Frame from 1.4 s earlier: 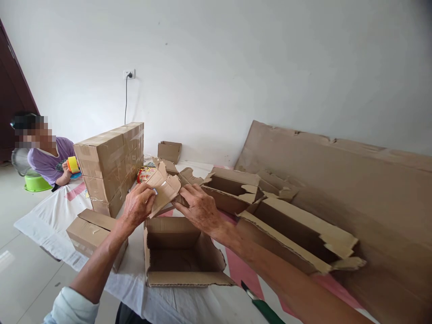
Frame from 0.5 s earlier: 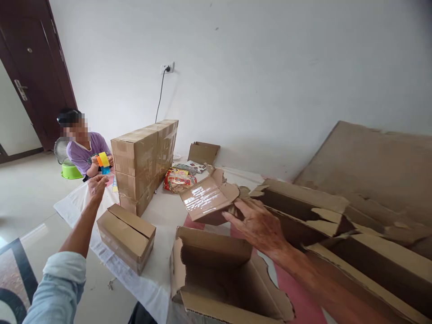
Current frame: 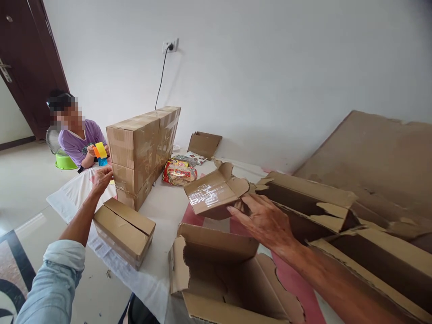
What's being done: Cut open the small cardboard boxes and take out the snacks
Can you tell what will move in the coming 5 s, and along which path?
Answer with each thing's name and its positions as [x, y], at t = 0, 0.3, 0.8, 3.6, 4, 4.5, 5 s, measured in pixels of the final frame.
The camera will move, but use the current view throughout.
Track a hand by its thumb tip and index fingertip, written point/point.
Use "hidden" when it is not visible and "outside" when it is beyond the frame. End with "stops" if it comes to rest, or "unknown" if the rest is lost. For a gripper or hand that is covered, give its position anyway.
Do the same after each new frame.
small open cardboard box with taped flap: [216, 193] [221, 195] [226, 188] [282, 158] stops
medium open cardboard box with torn flaps: [307, 205] [307, 205] [307, 205] [284, 189] [285, 196] [277, 191] [295, 196]
left hand: [117, 172]/[115, 175] [118, 172]/[116, 175] [121, 175]/[120, 172] [148, 190]/[142, 190] [182, 207]/[179, 203] [220, 219]/[213, 174] [224, 209]/[218, 165]
right hand: [231, 205]/[235, 206] [235, 207]/[240, 209] [237, 201]/[240, 203] [319, 197]/[308, 197] [322, 208]/[304, 204] [300, 215]/[276, 201] [305, 228]/[289, 207]

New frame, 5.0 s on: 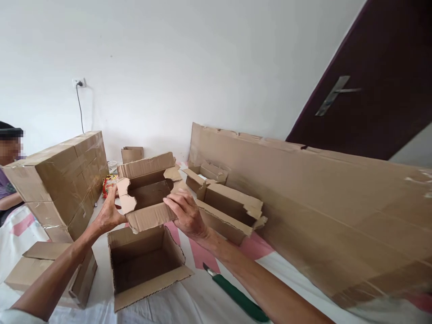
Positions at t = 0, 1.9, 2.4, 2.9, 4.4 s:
medium open cardboard box with torn flaps: [150, 193] [148, 195] [163, 190] [168, 189] [174, 194]
long open cardboard box: [228, 212] [228, 212] [228, 212] [231, 206] [232, 193]
left hand: [134, 214]/[124, 182] [135, 291]/[136, 302] unknown
right hand: [172, 207]/[160, 198] [160, 194]/[163, 194] [173, 187]/[176, 185] [231, 230]/[233, 224] [226, 206]/[222, 201]

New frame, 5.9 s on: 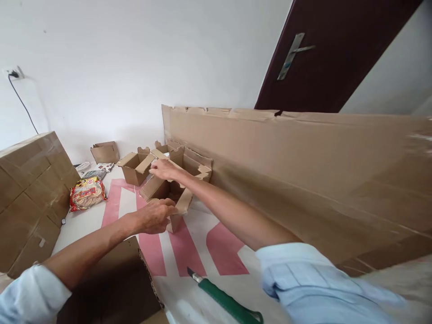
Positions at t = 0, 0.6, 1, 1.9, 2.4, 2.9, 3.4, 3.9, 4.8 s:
small open cardboard box with taped flap: [136, 167] [136, 168] [123, 171] [124, 177] [123, 180] [128, 180] [131, 182] [139, 184] [168, 196]
medium open cardboard box with torn flaps: [167, 198] [182, 219] [182, 219] [182, 219] [182, 219] [182, 219] [196, 221] [220, 201] [219, 215]
left hand: [166, 221]/[178, 220] [109, 226]/[117, 219] [108, 183]/[107, 187] [114, 192]/[112, 189] [117, 195]/[115, 191] [119, 194]/[117, 191] [123, 196]/[120, 194] [130, 194]/[126, 192] [115, 199]/[116, 194]

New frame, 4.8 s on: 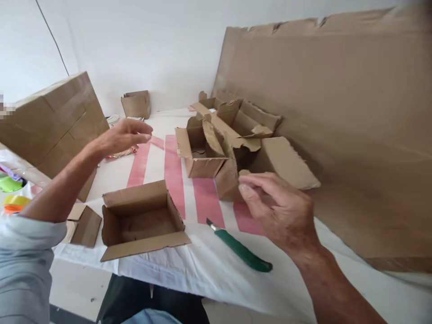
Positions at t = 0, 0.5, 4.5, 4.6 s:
red snack bag: [121, 153] [121, 153] [113, 167] [112, 171]
left hand: [148, 142]/[149, 139] [103, 237]/[97, 217] [117, 175]/[119, 157] [118, 178]/[120, 161]
right hand: [242, 185]/[233, 182] [174, 226]/[179, 204] unknown

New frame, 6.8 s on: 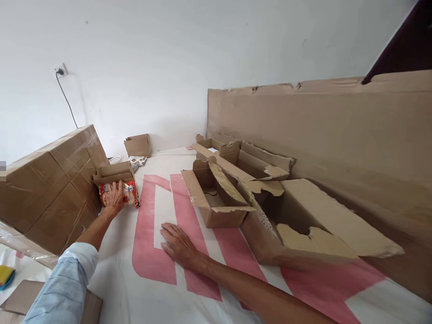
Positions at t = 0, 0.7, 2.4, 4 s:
left hand: [120, 201]/[121, 181] [111, 224]/[115, 212] outside [69, 298]/[78, 291]
right hand: [165, 243]/[160, 236] [242, 288]/[234, 277] outside/[228, 323] unknown

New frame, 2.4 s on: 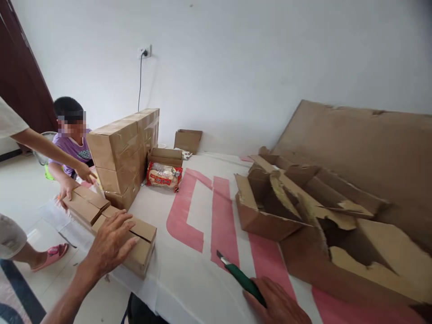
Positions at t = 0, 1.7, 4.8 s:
red snack bag: [165, 176] [165, 176] [170, 158]
green utility knife: [243, 279] hidden [215, 263]
left hand: [133, 236]/[137, 226] [138, 213]/[137, 215] [170, 168]/[166, 165]

